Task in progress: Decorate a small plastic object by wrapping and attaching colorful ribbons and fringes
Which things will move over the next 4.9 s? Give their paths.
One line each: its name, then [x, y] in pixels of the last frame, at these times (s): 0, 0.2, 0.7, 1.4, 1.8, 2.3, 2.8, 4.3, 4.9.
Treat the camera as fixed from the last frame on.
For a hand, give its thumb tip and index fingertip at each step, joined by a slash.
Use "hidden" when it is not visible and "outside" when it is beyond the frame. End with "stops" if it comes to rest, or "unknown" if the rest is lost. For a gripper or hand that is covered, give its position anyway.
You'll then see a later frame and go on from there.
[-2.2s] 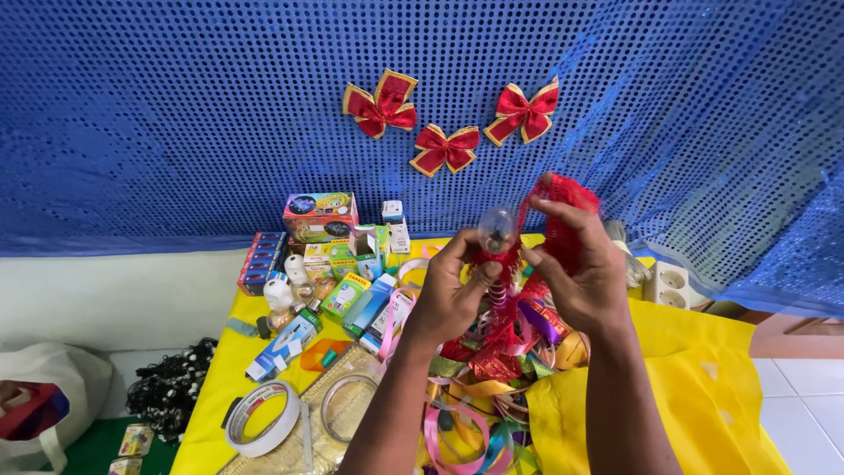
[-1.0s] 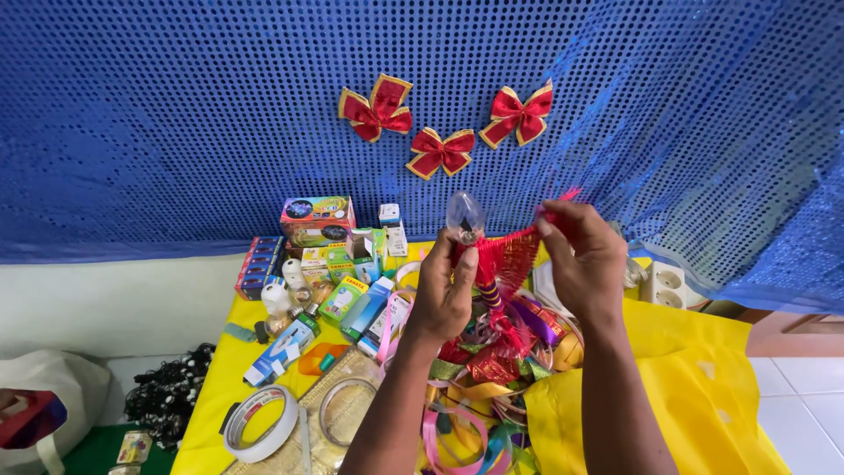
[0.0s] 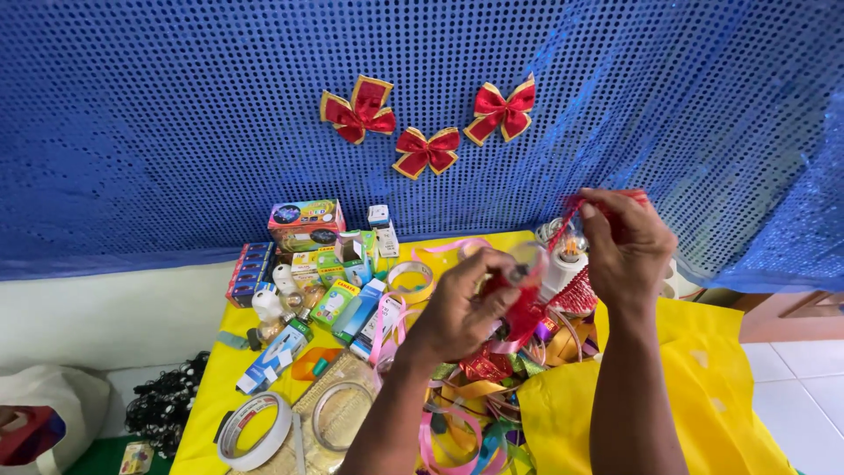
striped candle lamp with clear bulb: [520, 274] [531, 273] [472, 243] [472, 242] [502, 258] [512, 258] [501, 254] [524, 236] [524, 231]
red fringe trim: [554, 270] [534, 300] [505, 292] [517, 296] [519, 294] [512, 301] [504, 294] [502, 283] [482, 259]
left hand: [514, 287]/[519, 281] [524, 286]/[531, 281] [474, 255]/[484, 256] [471, 255]/[480, 257] [504, 274]/[509, 271] [510, 273]/[515, 264] [506, 273]/[501, 255] [470, 266]/[462, 256] [443, 273]/[446, 258]
right hand: [584, 206]/[583, 193] [538, 219]/[530, 207] [500, 248]/[483, 228] [520, 271]/[515, 268] [520, 235]/[518, 238] [519, 232]/[520, 250] [516, 253]/[494, 254] [522, 254]/[514, 245] [525, 247]/[520, 243]

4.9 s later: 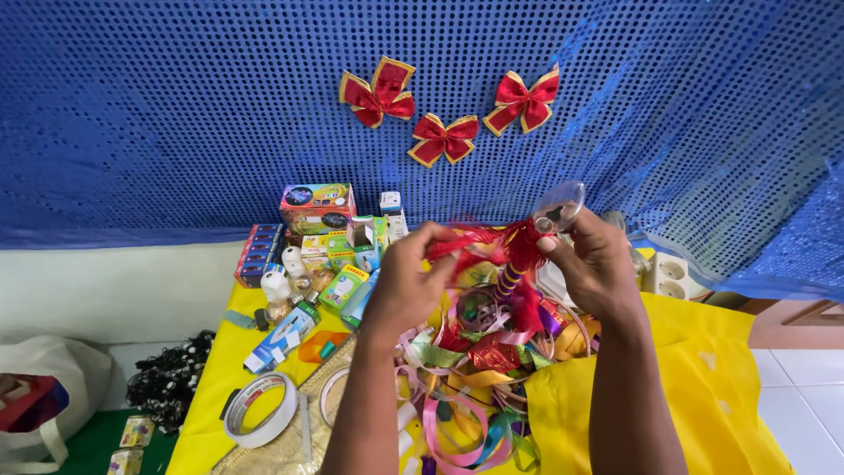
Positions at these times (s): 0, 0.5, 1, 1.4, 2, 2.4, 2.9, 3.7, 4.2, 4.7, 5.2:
striped candle lamp with clear bulb: [546, 224] [545, 224] [549, 221] [549, 220] [539, 227] [544, 222] [543, 221] [550, 215] [531, 225] [510, 225] [465, 210]
red fringe trim: [501, 251] [515, 280] [539, 290] [465, 275] [464, 306] [447, 286] [472, 291] [528, 307] [518, 310] [506, 317] [484, 290]
left hand: [461, 262]/[466, 248] [546, 377]/[556, 355] outside/[602, 448] [461, 307]/[436, 270] [464, 274]/[470, 330] [458, 295]/[439, 296] [480, 318]/[466, 319] [536, 263]/[541, 242] [516, 253]/[508, 221] [508, 245]/[495, 210] [471, 225]/[462, 204]
right hand: [546, 241]/[541, 237] [544, 245]/[541, 238] [543, 234]/[542, 229] [546, 233]/[541, 227] [540, 245]/[537, 240] [542, 240]/[537, 235] [540, 235]/[536, 229] [544, 229]/[543, 223] [530, 240]/[547, 229] [526, 237]/[523, 241] [477, 304]/[483, 294]

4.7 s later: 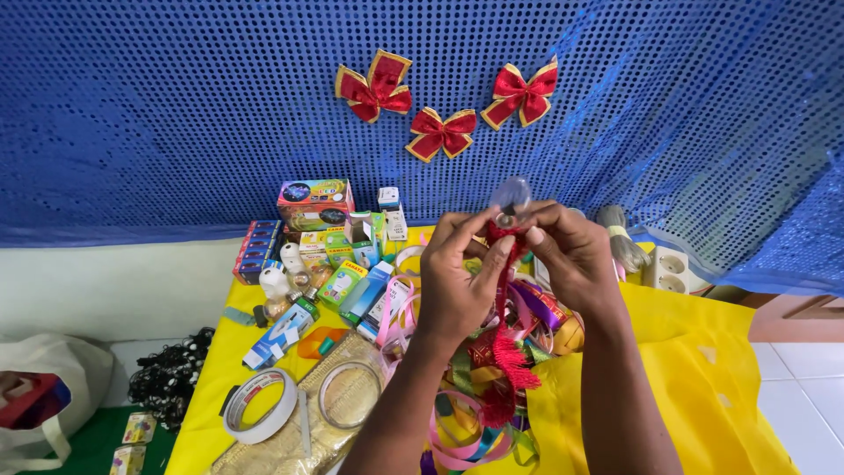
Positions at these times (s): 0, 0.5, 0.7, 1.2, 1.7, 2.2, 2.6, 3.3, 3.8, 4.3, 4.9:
striped candle lamp with clear bulb: [506, 219] [461, 204] [453, 201] [472, 215] [508, 234] [548, 256] [531, 252] [472, 220] [465, 218] [480, 218] [489, 212]
red fringe trim: [504, 311] [481, 285] [477, 275] [542, 252] [545, 253] [534, 267] [526, 276] [476, 241] [465, 239] [481, 250] [480, 250]
left hand: [505, 240]/[491, 204] [467, 220]/[458, 199] [464, 221]/[455, 203] [479, 232]/[476, 215] [510, 252]/[510, 233] [541, 274]/[551, 235] [527, 270]/[538, 239] [480, 237]/[476, 212] [478, 234]/[464, 213] [465, 240]/[467, 240] [462, 228]/[467, 234]
right hand: [522, 231]/[520, 235] [474, 299]/[481, 289] [473, 288]/[479, 293] [570, 209]/[570, 210] [592, 190]/[587, 196] [542, 204]/[543, 206] [549, 201]/[549, 193] [474, 257]/[479, 207] [469, 243]/[472, 210] [481, 242]/[478, 211] [489, 237]/[487, 206]

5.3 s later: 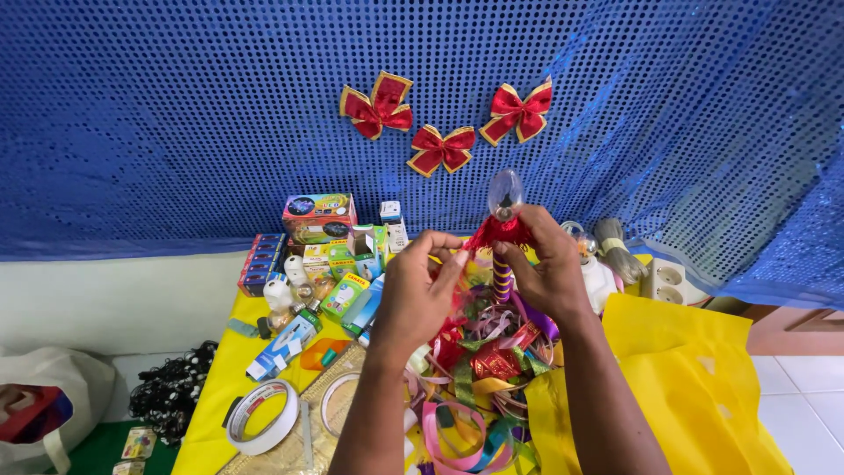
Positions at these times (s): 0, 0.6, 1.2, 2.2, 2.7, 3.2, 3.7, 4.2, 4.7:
striped candle lamp with clear bulb: [504, 214] [482, 225] [487, 222] [488, 221] [484, 227] [480, 228] [465, 221] [457, 216] [465, 222]
red fringe trim: [477, 248] [446, 237] [474, 267] [475, 301] [472, 301] [472, 303] [465, 290] [480, 297] [505, 273]
left hand: [462, 258]/[462, 251] [415, 231]/[418, 232] [466, 273]/[466, 276] [466, 243]/[470, 227] [474, 241]/[470, 210] [475, 245]/[483, 220] [459, 241]/[465, 221] [452, 238]/[459, 217] [463, 242]/[471, 224]
right hand: [501, 241]/[499, 216] [483, 249]/[482, 222] [488, 247]/[486, 219] [488, 244]/[488, 217] [486, 253]/[483, 226] [489, 256]/[501, 220] [505, 268]/[505, 267] [497, 302]/[491, 303] [526, 248]/[518, 254]

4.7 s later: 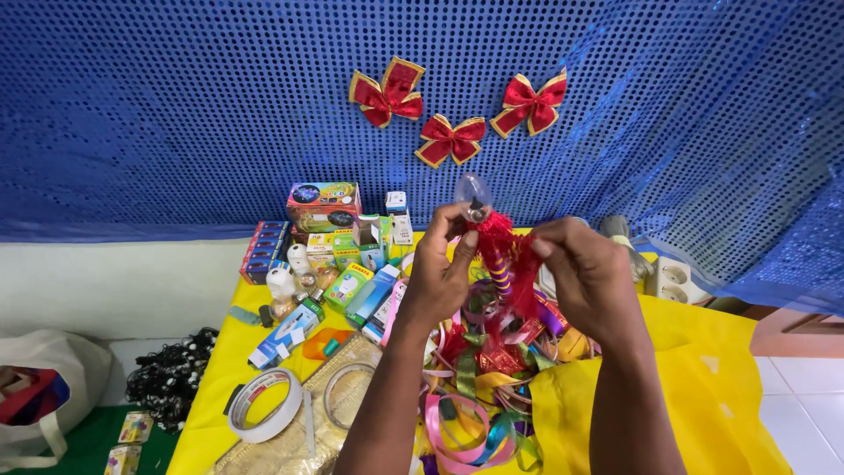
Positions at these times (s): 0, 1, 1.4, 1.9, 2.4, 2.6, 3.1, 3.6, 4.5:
striped candle lamp with clear bulb: [476, 214] [484, 213] [489, 213] [489, 214] [484, 217] [474, 216] [517, 240] [509, 248] [478, 226]
red fringe trim: [516, 267] [500, 250] [502, 253] [505, 254] [501, 245] [501, 244] [528, 264] [519, 277] [488, 254]
left hand: [474, 235]/[482, 216] [477, 234]/[488, 212] [481, 233]/[493, 209] [479, 231]/[492, 211] [490, 236]/[493, 218] [481, 234]/[484, 220] [515, 255]/[519, 238] [509, 266]/[513, 224] [485, 241]/[480, 213]
right hand: [538, 242]/[529, 248] [508, 249]/[504, 252] [513, 245]/[508, 251] [517, 236]/[513, 243] [518, 245]/[514, 246] [513, 255]/[508, 246] [545, 218]/[545, 220] [522, 222]/[530, 226] [485, 264]/[492, 224]

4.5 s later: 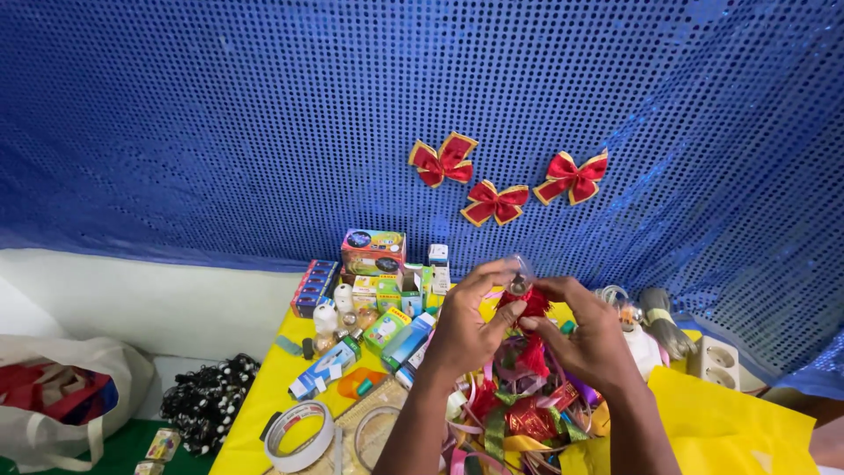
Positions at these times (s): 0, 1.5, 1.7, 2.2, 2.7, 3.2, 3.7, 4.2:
red fringe trim: [526, 314] [515, 309] [516, 310] [510, 307] [497, 304] [496, 307] [500, 324] [528, 344]
left hand: [525, 301]/[521, 274] [491, 290]/[506, 290] [500, 297]/[509, 296] [495, 288]/[494, 298] [489, 297]/[487, 292] [470, 301]/[474, 303] [490, 329]/[495, 322] [527, 324]/[516, 288]

